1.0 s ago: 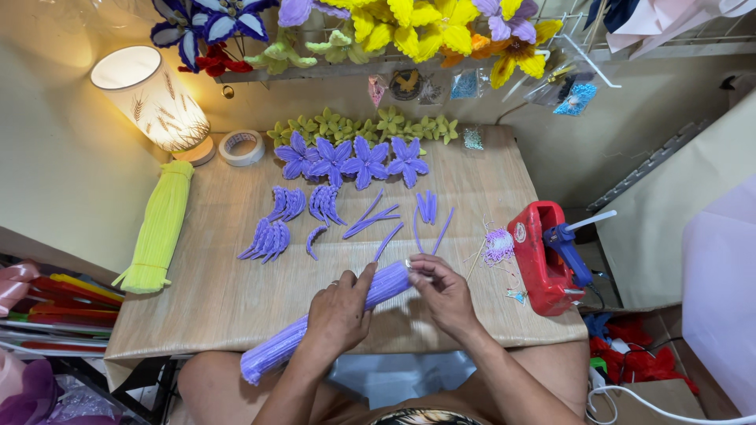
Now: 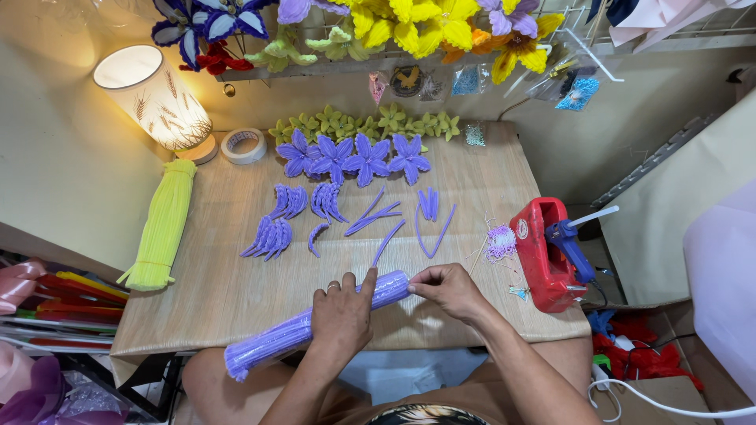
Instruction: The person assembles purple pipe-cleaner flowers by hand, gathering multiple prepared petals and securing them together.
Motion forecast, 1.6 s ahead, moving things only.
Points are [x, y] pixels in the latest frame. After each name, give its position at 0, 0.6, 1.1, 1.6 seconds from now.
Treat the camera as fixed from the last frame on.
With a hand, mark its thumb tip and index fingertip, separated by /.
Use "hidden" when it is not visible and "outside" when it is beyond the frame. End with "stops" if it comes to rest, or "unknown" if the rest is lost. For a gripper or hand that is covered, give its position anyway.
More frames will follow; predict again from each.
wrapped bundle of purple pipe cleaners: [317, 322] [320, 318] [318, 335] [320, 348]
left hand: [363, 316]/[372, 269] [365, 311]/[373, 268] [367, 327]/[372, 282] [365, 335]/[367, 290]
right hand: [408, 287]/[409, 286] [415, 286]/[412, 284] [409, 305]/[410, 305] [405, 305]/[410, 308]

